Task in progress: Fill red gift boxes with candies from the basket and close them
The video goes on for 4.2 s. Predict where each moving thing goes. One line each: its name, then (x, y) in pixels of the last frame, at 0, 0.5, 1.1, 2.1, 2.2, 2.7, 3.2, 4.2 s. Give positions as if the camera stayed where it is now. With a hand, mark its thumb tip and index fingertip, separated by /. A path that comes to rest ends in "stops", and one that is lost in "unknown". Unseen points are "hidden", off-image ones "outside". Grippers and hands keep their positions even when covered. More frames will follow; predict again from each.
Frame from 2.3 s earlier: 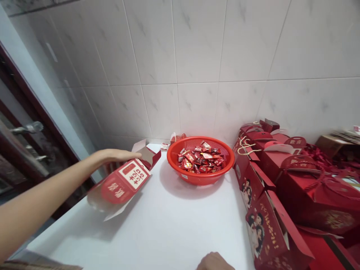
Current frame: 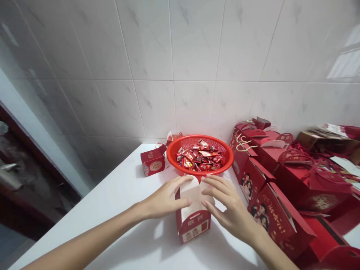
red gift box with white interior: (193, 214) (191, 213) (192, 206) (192, 201) (192, 201) (192, 203) (192, 202) (195, 203)
left hand: (192, 201)/(194, 178) (174, 224)/(190, 179) (175, 215)/(185, 178) (178, 209)/(184, 174) (178, 209)/(184, 175) (175, 209)/(182, 176) (178, 210)/(185, 175) (177, 216)/(184, 181)
right hand: (204, 200)/(202, 197) (204, 237)/(204, 194) (205, 219)/(203, 185) (205, 213)/(205, 191) (204, 213)/(205, 191) (203, 214)/(206, 192) (204, 215)/(206, 193) (206, 210)/(204, 200)

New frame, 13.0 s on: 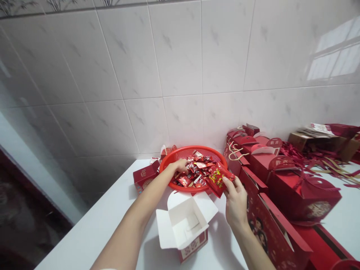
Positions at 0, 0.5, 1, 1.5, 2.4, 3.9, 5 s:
red candy packet with yellow lettering: (217, 178) (217, 180) (216, 181) (215, 180) (218, 183) (228, 180) (229, 181)
red candy packet with floral pattern: hidden hidden (185, 162) (191, 164) (203, 182) (210, 180) (211, 181)
left hand: (187, 174)/(190, 168) (189, 162)/(192, 163) (191, 155)/(188, 157) (199, 173)/(197, 163) (212, 181)/(211, 179) (186, 181)/(191, 176) (184, 185)/(194, 186)
right hand: (223, 176)/(223, 175) (223, 177)/(222, 175) (221, 177)/(220, 176) (219, 176)/(219, 175) (215, 180)/(217, 174) (219, 177)/(224, 173) (220, 178)/(224, 171)

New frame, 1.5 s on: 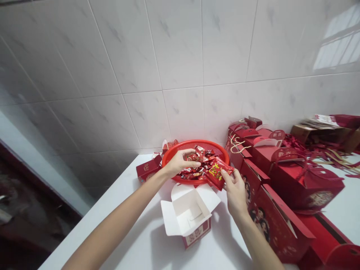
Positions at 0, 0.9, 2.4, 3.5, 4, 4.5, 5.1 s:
red candy packet with yellow lettering: (217, 173) (220, 175) (230, 172) (231, 173) (208, 184) (193, 207) (192, 217)
red candy packet with floral pattern: (193, 157) (206, 174) (213, 172) (214, 173) (190, 224) (190, 224) hidden
left hand: (201, 166)/(199, 156) (215, 173)/(214, 172) (188, 174)/(193, 170) (187, 178)/(197, 178) (173, 207)/(174, 206) (174, 216)/(179, 209) (175, 222)/(180, 209)
right hand: (221, 169)/(222, 167) (217, 172)/(219, 166) (222, 169)/(226, 166) (222, 170)/(227, 163) (205, 179)/(206, 174) (201, 189)/(199, 178) (203, 194)/(200, 193)

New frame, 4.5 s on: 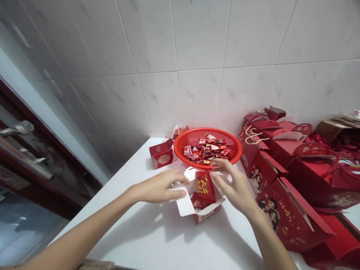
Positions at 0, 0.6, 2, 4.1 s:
red gift box with white interior: (203, 200) (203, 201) (205, 216) hidden
red candy packet with yellow lettering: (204, 187) (203, 196) hidden hidden
left hand: (186, 192)/(190, 188) (187, 198)/(191, 188) (201, 209)/(199, 202) (154, 155)/(152, 155)
right hand: (213, 173)/(212, 162) (215, 177)/(212, 176) (211, 194)/(209, 191) (320, 169)/(321, 166)

